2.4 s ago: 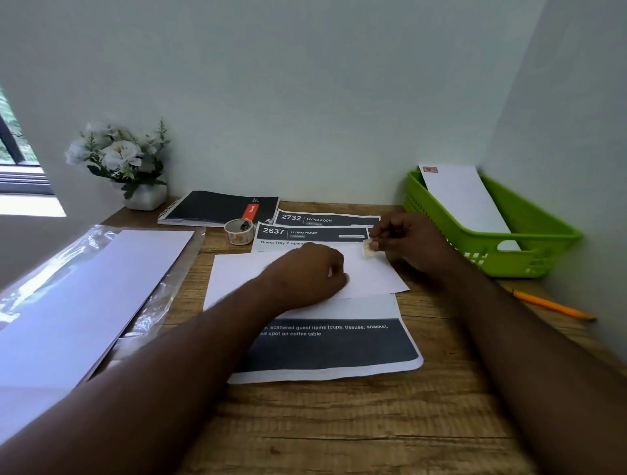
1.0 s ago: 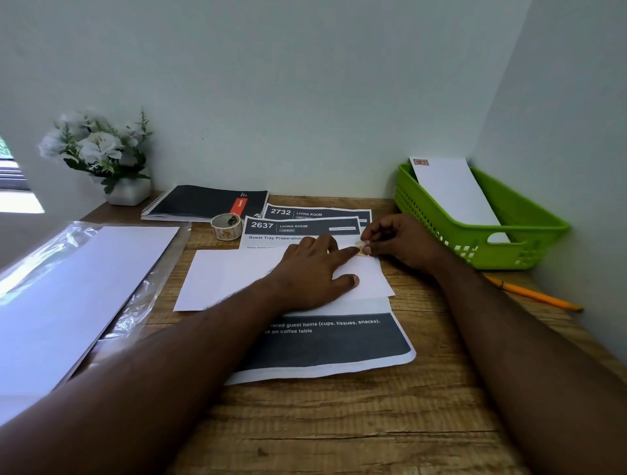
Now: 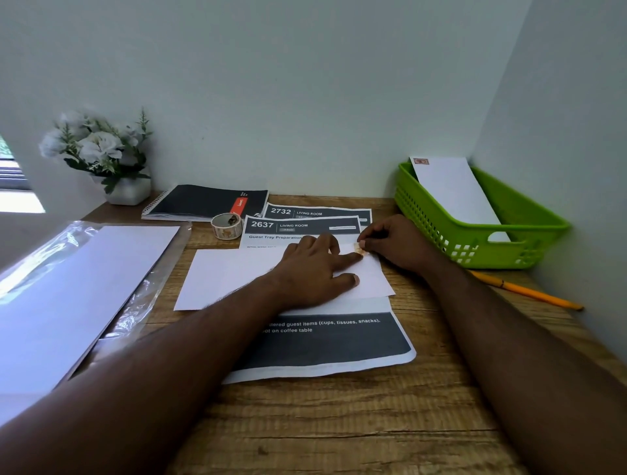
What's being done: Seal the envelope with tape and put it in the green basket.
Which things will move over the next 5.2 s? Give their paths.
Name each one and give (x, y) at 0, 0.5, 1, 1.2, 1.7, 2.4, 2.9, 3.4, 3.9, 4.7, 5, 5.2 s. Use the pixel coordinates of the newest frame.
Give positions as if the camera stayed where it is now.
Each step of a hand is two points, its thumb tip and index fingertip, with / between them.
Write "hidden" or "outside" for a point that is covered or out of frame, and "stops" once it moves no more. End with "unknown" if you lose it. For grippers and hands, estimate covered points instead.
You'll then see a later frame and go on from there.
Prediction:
small orange postage stamp: (360, 248) (358, 250) (356, 249) (357, 249) (358, 250) (357, 248) (357, 250) (364, 190) outside (425, 139) (419, 161) (420, 160)
white envelope with orange stamp: (278, 273) (278, 273) (277, 274) (278, 274) (277, 273) (277, 273) (284, 275) (292, 239) (426, 82) (458, 185) (457, 194) (456, 194)
left hand: (357, 272)/(361, 248) (357, 272)/(362, 250) (356, 270)/(350, 243) (356, 271)/(349, 244) (357, 272)/(351, 245) (357, 276)/(345, 242) (328, 259)/(311, 231) (311, 195)/(310, 183) (399, 26)/(399, 14) (442, 157)/(445, 156) (467, 177)/(455, 181) (480, 180)/(452, 192)
right hand: (360, 242)/(357, 243) (350, 237)/(359, 241) (359, 254)/(358, 218) (356, 245)/(358, 216) (354, 232)/(360, 215) (353, 243)/(357, 214) (364, 234)/(362, 220) (375, 189)/(373, 181) (509, 132)/(527, 111) (518, 208)/(514, 184) (522, 205)/(515, 183) (522, 205)/(519, 181)

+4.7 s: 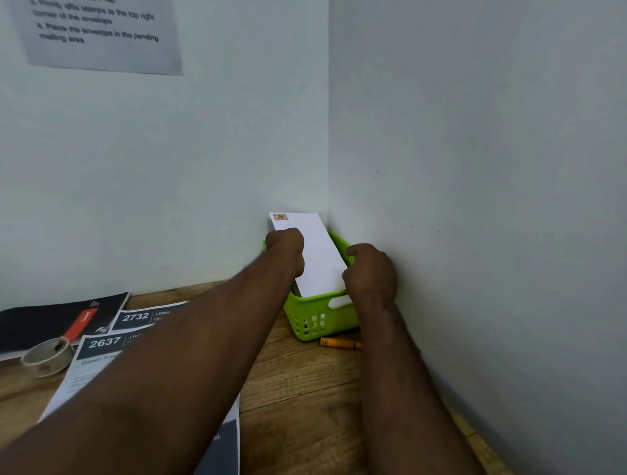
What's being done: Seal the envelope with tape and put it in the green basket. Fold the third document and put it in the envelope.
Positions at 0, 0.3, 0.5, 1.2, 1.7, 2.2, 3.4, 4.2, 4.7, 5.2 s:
small orange postage stamp: (280, 216) (283, 234) stops
printed document numbered 2637: (103, 364) (103, 364) (103, 364) (162, 398) (185, 408) (186, 379) (191, 398) (179, 358) (202, 376) (202, 378)
left hand: (290, 233)/(287, 233) (314, 247)/(310, 251) (325, 247)/(311, 260) (160, 317)/(171, 295) (156, 349)/(148, 314) (145, 323)/(158, 316) (109, 366)/(115, 359) (125, 310)/(128, 309) (184, 366)/(188, 349) (186, 357)/(184, 330)
right hand: (355, 268)/(350, 247) (357, 266)/(350, 247) (357, 266)/(352, 244) (199, 303)/(198, 299) (185, 375)/(191, 353) (204, 317)/(194, 314) (206, 343)/(236, 341) (202, 301)/(197, 296) (194, 356)/(195, 354) (190, 351)/(191, 335)

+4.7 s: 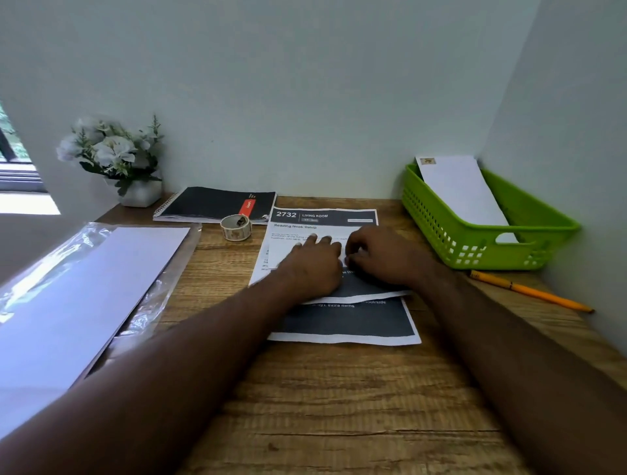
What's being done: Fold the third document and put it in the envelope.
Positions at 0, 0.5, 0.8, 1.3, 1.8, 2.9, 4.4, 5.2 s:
printed document numbered 2637: (345, 274) (343, 276) (339, 273) (329, 267) (326, 260) (328, 268) (338, 241) (331, 268)
left hand: (337, 261)/(335, 250) (338, 254)/(331, 232) (338, 254)/(311, 231) (315, 249)/(295, 231) (300, 222)/(303, 216) (320, 251)/(318, 235) (311, 240)/(328, 200) (333, 259)/(320, 233)
right hand: (348, 255)/(346, 254) (343, 250)/(338, 238) (348, 248)/(344, 232) (342, 251)/(346, 231) (346, 245)/(354, 221) (326, 253)/(323, 233) (360, 233)/(371, 221) (337, 264)/(338, 239)

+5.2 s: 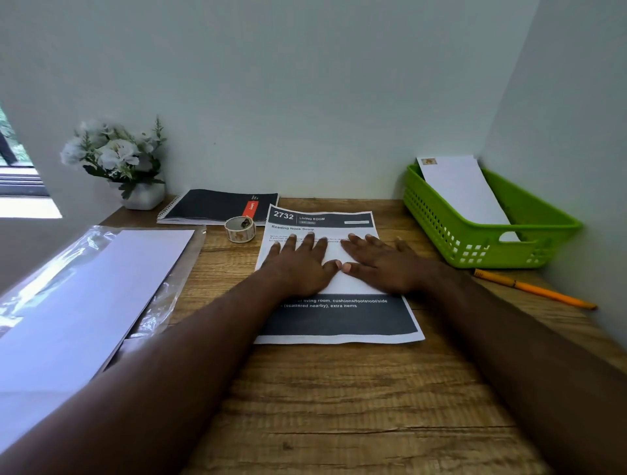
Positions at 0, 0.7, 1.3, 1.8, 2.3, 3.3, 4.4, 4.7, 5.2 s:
printed document numbered 2637: (336, 268) (333, 259) (330, 263) (332, 261) (323, 264) (353, 253) stops
plain white envelope: (84, 301) (84, 301) (84, 301) (84, 301) (84, 301) (53, 325) (240, 203) (241, 210) (227, 193)
left hand: (338, 259)/(324, 234) (314, 253)/(286, 240) (276, 252)/(278, 247) (274, 235)/(284, 230) (317, 258)/(287, 239) (181, 246)/(162, 243) (205, 196)/(204, 179) (201, 194)/(204, 188) (200, 161)/(246, 170)
right hand: (342, 265)/(342, 239) (352, 252)/(361, 239) (383, 249)/(382, 245) (394, 239)/(380, 224) (328, 262)/(336, 237) (199, 298)/(203, 275) (265, 249)/(286, 194) (283, 230)/(282, 198) (282, 208)/(286, 211)

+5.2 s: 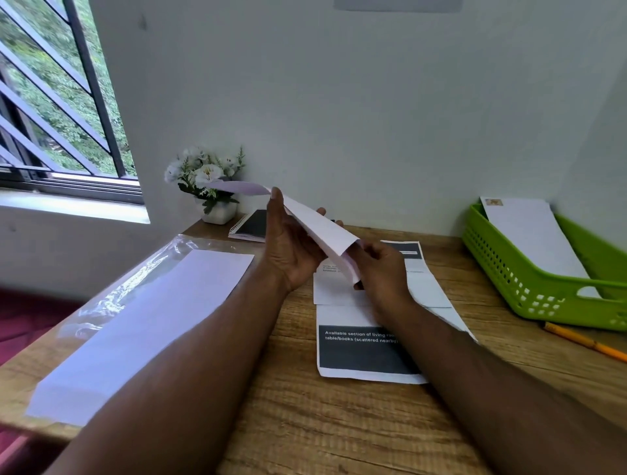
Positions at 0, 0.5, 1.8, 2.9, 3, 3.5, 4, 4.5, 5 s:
printed document numbered 2637: (421, 289) (421, 289) (377, 287) (390, 280) (391, 280) (379, 277) (365, 270) (354, 260) hidden
plain white envelope: (304, 220) (301, 221) (277, 221) (276, 223) (277, 223) (284, 224) (284, 225) (285, 225) (315, 232)
left hand: (288, 192)/(318, 200) (282, 192)/(316, 204) (254, 192)/(278, 196) (258, 200)/(282, 204) (258, 199)/(282, 205) (268, 202)/(295, 204) (270, 200)/(293, 207) (270, 199)/(295, 204) (294, 201)/(327, 213)
right hand: (346, 237)/(348, 240) (312, 268)/(327, 237) (362, 303)/(360, 262) (362, 274)/(359, 255) (361, 274)/(359, 252) (349, 247)/(346, 246) (360, 289)/(366, 217) (358, 279)/(361, 214) (346, 259)/(357, 212)

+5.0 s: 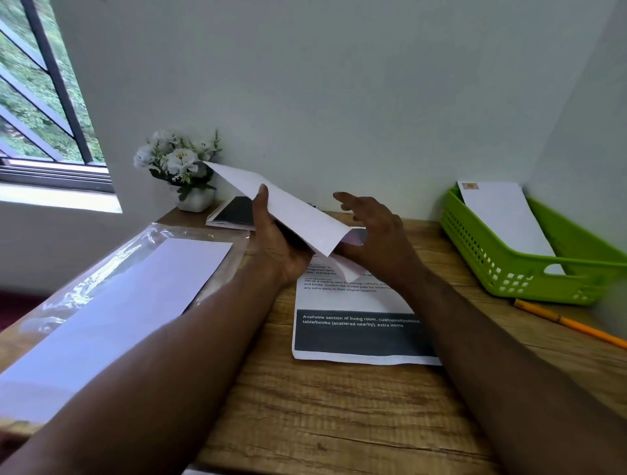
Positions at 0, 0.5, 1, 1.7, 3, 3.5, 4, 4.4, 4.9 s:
plain white envelope: (292, 215) (340, 241) (347, 244) (346, 247) (353, 247) (353, 238) (356, 207) (345, 264) (359, 270)
left hand: (271, 185)/(306, 198) (321, 213)/(287, 193) (339, 263)/(329, 263) (325, 280)/(324, 280) (348, 283)/(348, 280) (356, 266)/(361, 261) (287, 200)/(280, 181) (305, 239)/(303, 230) (369, 272)/(358, 244)
right hand: (325, 244)/(335, 196) (336, 301)/(327, 261) (340, 286)/(341, 273) (356, 293)/(352, 287) (371, 295)/(371, 282) (368, 273)/(373, 272) (403, 202)/(421, 186) (381, 257)/(383, 245) (377, 265)/(377, 247)

